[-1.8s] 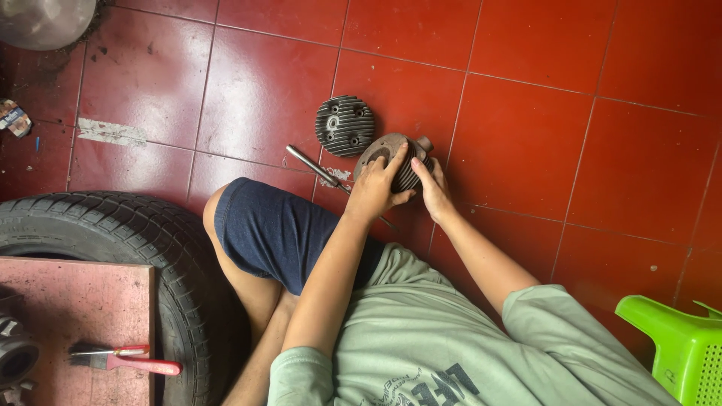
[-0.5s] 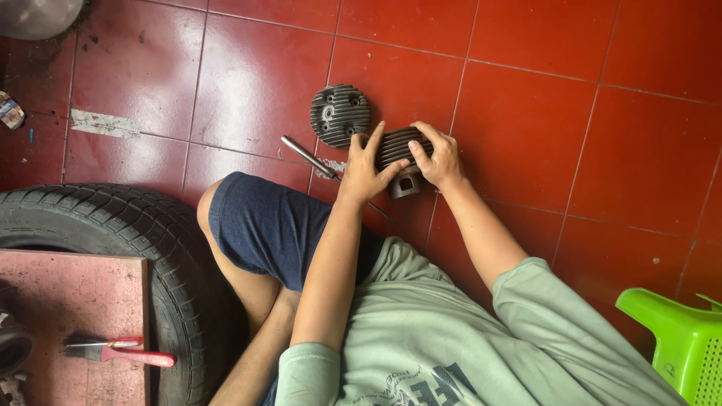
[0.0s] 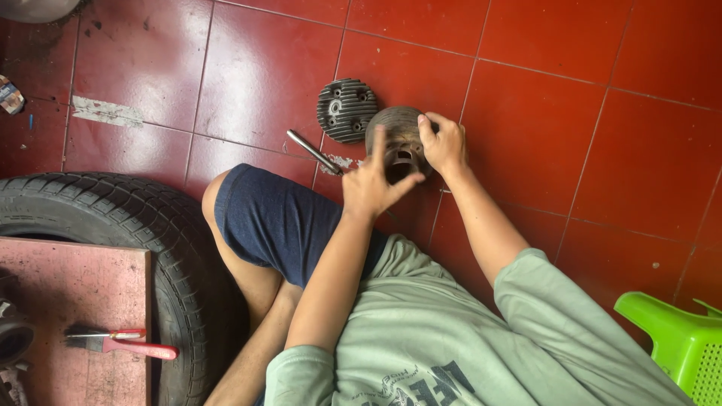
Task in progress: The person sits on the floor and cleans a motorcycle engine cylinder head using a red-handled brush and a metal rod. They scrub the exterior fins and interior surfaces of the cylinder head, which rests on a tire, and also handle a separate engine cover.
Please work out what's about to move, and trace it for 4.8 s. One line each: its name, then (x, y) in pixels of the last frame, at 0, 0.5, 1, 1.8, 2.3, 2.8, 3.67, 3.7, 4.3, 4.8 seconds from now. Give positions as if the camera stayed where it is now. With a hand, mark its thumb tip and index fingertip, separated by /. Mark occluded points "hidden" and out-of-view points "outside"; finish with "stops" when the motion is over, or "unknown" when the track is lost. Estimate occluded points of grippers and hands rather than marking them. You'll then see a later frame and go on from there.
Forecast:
rusty finned cylinder barrel: (399, 144) (396, 153) (394, 165) (363, 167) stops
silver engine crankcase: (11, 338) (11, 338) (11, 338) (11, 338) (11, 338) (11, 338) outside outside outside outside
left hand: (421, 175)/(378, 125) (407, 182)/(396, 142) (410, 185)/(396, 143) (200, 169)/(252, 113) (61, 294)/(105, 218) outside outside outside outside outside
right hand: (419, 119)/(420, 119) (418, 120)/(423, 130) (412, 127)/(422, 135) (316, 99)/(319, 66) (195, 204)/(179, 153) (117, 380)/(70, 355) outside outside outside outside

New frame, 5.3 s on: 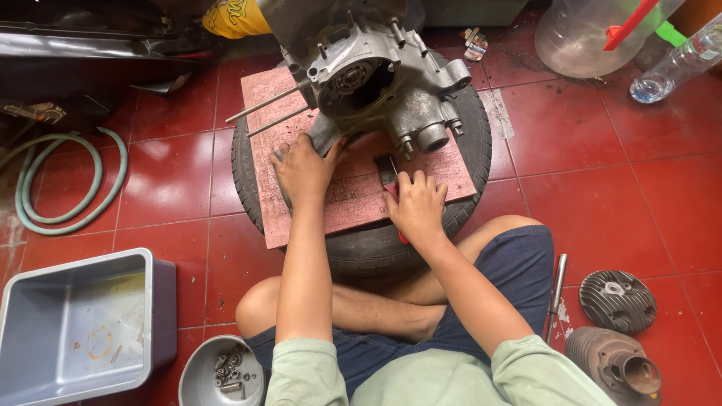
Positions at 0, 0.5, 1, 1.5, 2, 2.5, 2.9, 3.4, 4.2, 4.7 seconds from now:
red-handled brush: (389, 186) (391, 186) (396, 173) (393, 180) (401, 181) (445, 190) (559, 249) (657, 305) (538, 210) (417, 115)
left hand: (343, 144)/(308, 148) (342, 145)/(310, 150) (344, 150)/(311, 153) (355, 153)/(321, 157) (374, 180)/(385, 164) (387, 191)/(393, 164) (382, 195)/(384, 189) (652, 311)/(667, 309) (352, 46)/(293, 14) (295, 75)/(295, 107)
right hand: (387, 197)/(402, 186) (389, 198)/(404, 191) (400, 192)/(402, 178) (403, 193)/(401, 176) (405, 190)/(407, 177) (447, 205)/(451, 191) (550, 267)/(562, 254) (635, 311)/(656, 303) (491, 221)/(509, 202) (378, 124)/(427, 90)

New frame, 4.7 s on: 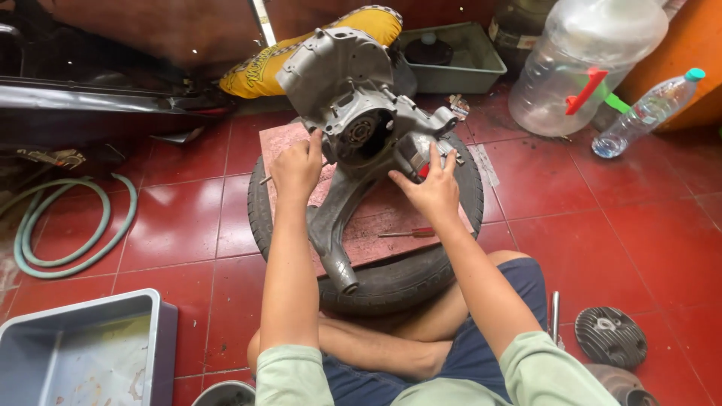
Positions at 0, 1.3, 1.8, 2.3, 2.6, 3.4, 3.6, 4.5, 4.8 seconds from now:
silver engine crankcase: (361, 130) (300, 150) (282, 142) (272, 142) stops
red-handled brush: (424, 168) (403, 215) (429, 243) (436, 240) (486, 248) (625, 337) (616, 336) (579, 263) (342, 211)
small red-handled screwdriver: (411, 233) (411, 233) (399, 235) (407, 227) (453, 217) (627, 314) (621, 312) (566, 321) (566, 321)
long metal socket wrench: (555, 319) (555, 319) (555, 319) (555, 319) (555, 319) (598, 341) (598, 339) hidden hidden
left hand: (319, 133)/(314, 160) (304, 185)/(285, 175) (294, 181)/(276, 177) (338, 204)/(309, 185) (475, 237)/(478, 226) (619, 294)/(605, 307) (628, 297)/(607, 313) (556, 200)/(560, 186) (290, 133)/(275, 120)
right hand: (390, 175)/(431, 147) (399, 226)/(398, 205) (429, 255)/(430, 237) (428, 251)/(434, 238) (468, 256)/(480, 247) (618, 338)/(624, 344) (611, 342)/(613, 345) (567, 258)/(557, 257) (322, 221)/(335, 193)

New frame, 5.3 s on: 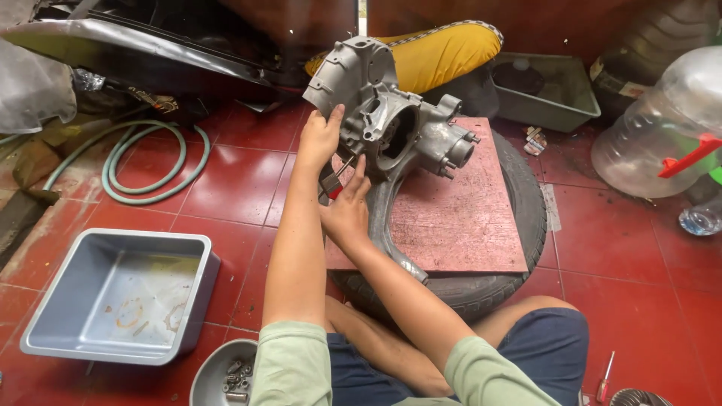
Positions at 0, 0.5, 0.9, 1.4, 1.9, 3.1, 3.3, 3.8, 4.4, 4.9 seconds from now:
silver engine crankcase: (381, 124) (378, 124) (396, 137) (397, 148) (388, 151) (416, 172) (419, 175) (413, 170) (411, 161) (416, 163)
red-handled brush: (333, 187) (343, 192) (441, 228) (470, 223) (451, 219) (516, 163) (516, 156) (513, 138) (502, 197) (504, 204)
left hand: (340, 108)/(330, 122) (348, 118)/(332, 132) (406, 159)/(382, 173) (349, 97)/(343, 86) (354, 85)/(385, 90) (383, 177)/(376, 175) (388, 183)/(376, 179) (395, 182)/(379, 185) (384, 178)/(384, 175) (387, 185)/(383, 187)
right hand: (304, 195)/(362, 156) (332, 218)/(372, 161) (428, 259)/(430, 186) (463, 254)/(454, 190) (450, 228)/(455, 191) (508, 172)/(506, 160) (506, 168)/(510, 154) (505, 154)/(514, 132) (463, 201)/(513, 179) (486, 195)/(504, 175)

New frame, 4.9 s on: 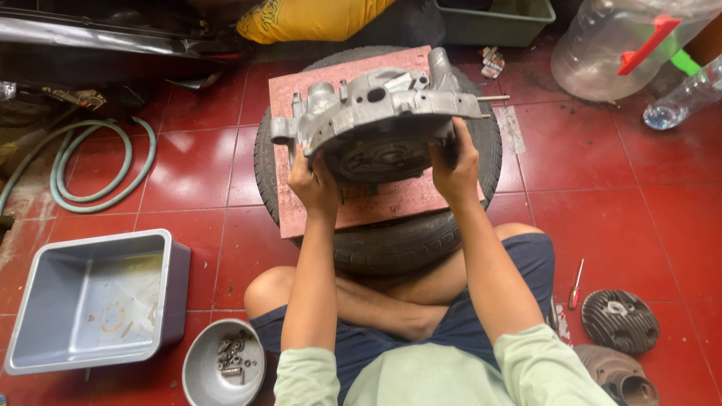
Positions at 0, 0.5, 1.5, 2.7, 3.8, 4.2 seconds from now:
silver engine crankcase: (378, 122) (379, 119) (362, 103) (379, 131) stops
red-handled brush: (449, 147) (448, 145) (417, 74) (482, 186) (458, 174) (458, 174)
left hand: (322, 150)/(323, 152) (326, 161)/(299, 140) (296, 132)/(302, 133) (322, 169)/(316, 159) (290, 167)/(301, 152) (301, 125)/(303, 128)
right hand: (432, 141)/(446, 116) (431, 146)/(455, 112) (399, 84)/(418, 48) (476, 205)/(484, 180) (444, 169)/(458, 133) (460, 140)/(442, 121)

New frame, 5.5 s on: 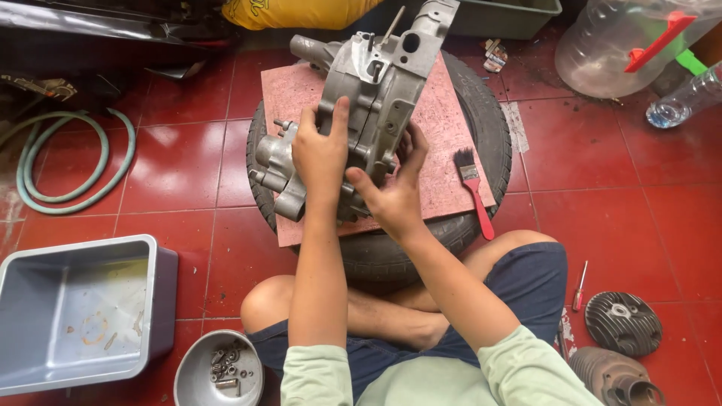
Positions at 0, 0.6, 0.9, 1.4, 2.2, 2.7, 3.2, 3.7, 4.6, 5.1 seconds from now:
silver engine crankcase: (363, 118) (363, 124) (365, 122) (366, 121) (337, 126) (333, 125) (339, 129) (364, 131) (362, 127) (368, 130)
left hand: (349, 101)/(330, 115) (364, 82)/(345, 115) (358, 91)/(347, 116) (358, 92)/(347, 116) (301, 92)/(306, 116) (284, 93)/(296, 125) (311, 93)/(312, 124) (357, 86)/(350, 114) (353, 85)/(338, 119) (336, 161)/(334, 157)
right hand: (340, 176)/(407, 120) (364, 166)/(393, 136) (374, 169)/(399, 125) (370, 171)/(404, 126) (393, 125)/(375, 134) (384, 124)/(379, 135) (395, 132)/(401, 137) (402, 135)/(395, 138) (400, 129)/(391, 130) (408, 170)/(409, 162)

